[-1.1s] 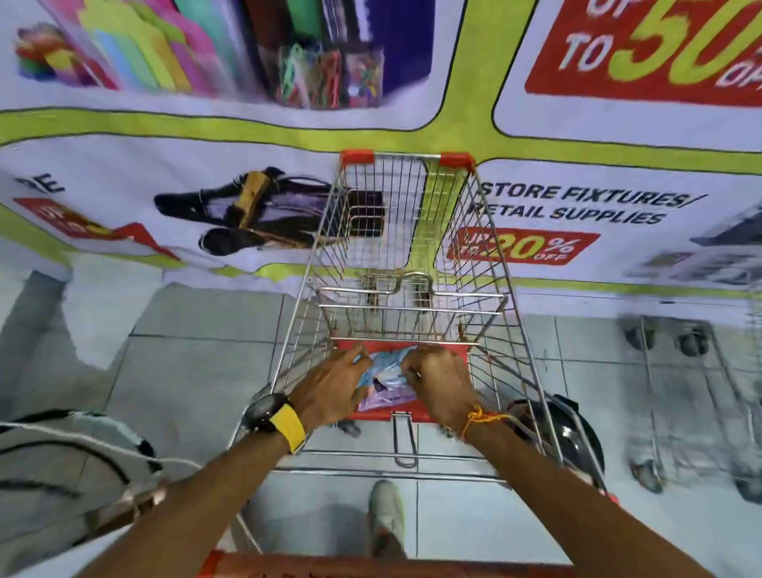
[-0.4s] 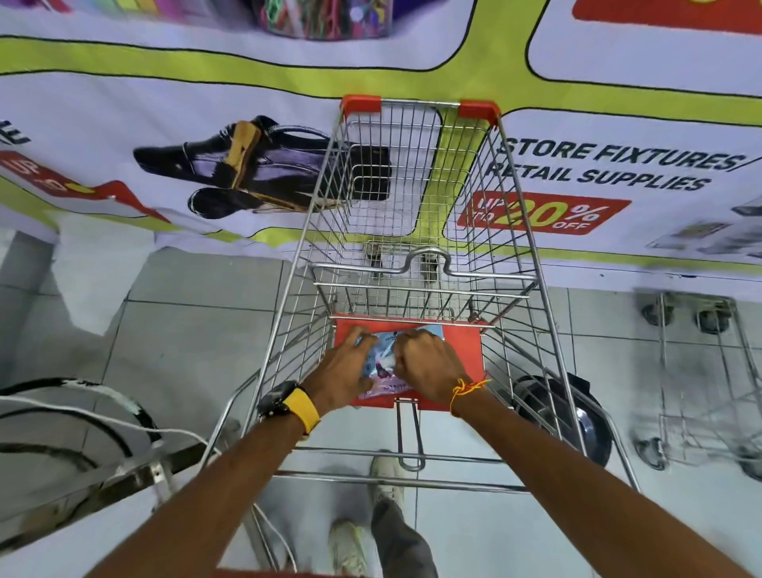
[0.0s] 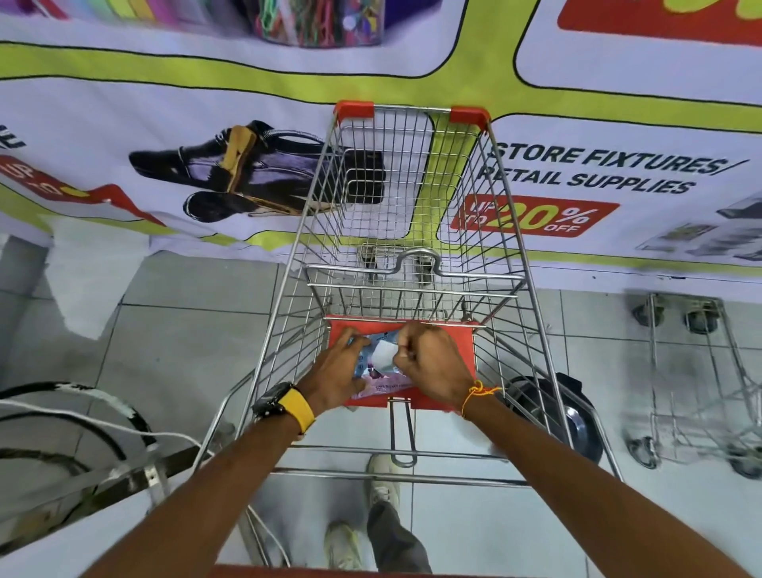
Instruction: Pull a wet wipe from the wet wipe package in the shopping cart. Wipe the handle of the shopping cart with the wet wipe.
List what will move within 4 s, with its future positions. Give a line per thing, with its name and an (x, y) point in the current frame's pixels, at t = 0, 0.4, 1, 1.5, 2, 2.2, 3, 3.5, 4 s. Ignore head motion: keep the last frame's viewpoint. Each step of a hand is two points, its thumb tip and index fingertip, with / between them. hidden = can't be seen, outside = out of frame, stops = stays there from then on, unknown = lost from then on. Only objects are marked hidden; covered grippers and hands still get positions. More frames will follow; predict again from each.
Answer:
white wet wipe: (385, 354) (404, 343) (406, 351) (381, 543) outside outside outside outside (323, 574)
left hand: (367, 382)/(370, 341) (367, 386)/(372, 343) (367, 373)/(383, 367) (330, 483)/(337, 501) outside outside outside/(304, 558) (212, 570)/(245, 463) (172, 557)/(234, 454)
right hand: (402, 359)/(403, 354) (429, 338)/(408, 313) (440, 364)/(426, 351) (457, 542)/(432, 558) outside outside (470, 568)/(480, 536) outside/(317, 566) outside/(224, 561)

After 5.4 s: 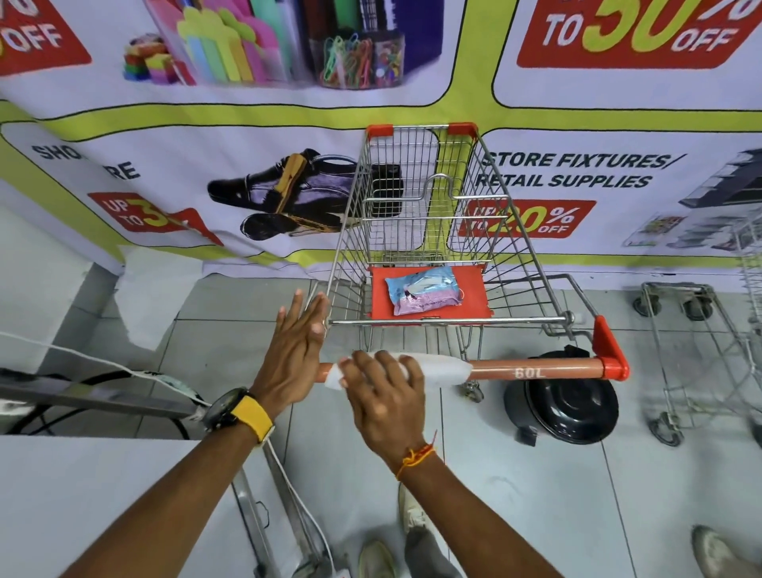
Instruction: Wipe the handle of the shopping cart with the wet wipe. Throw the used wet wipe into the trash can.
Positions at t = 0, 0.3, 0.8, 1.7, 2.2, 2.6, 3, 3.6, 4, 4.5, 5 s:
white wet wipe: (405, 369) (397, 367) (457, 367) (406, 371) (414, 372) (601, 366) (628, 363) outside outside outside outside
left hand: (320, 323)/(324, 294) (314, 320)/(320, 292) (321, 320)/(319, 289) (315, 321)/(314, 289) (313, 320)/(316, 289) (317, 322)/(315, 290) (364, 336)/(362, 293) (675, 323)/(666, 271) (705, 297)/(701, 256) (656, 312)/(636, 296) (667, 316)/(652, 295)
right hand: (351, 375)/(348, 358) (351, 374)/(334, 358) (405, 366)/(407, 351) (343, 376)/(346, 360) (349, 362)/(356, 358) (555, 354)/(540, 361) (655, 355)/(648, 348) outside outside outside outside

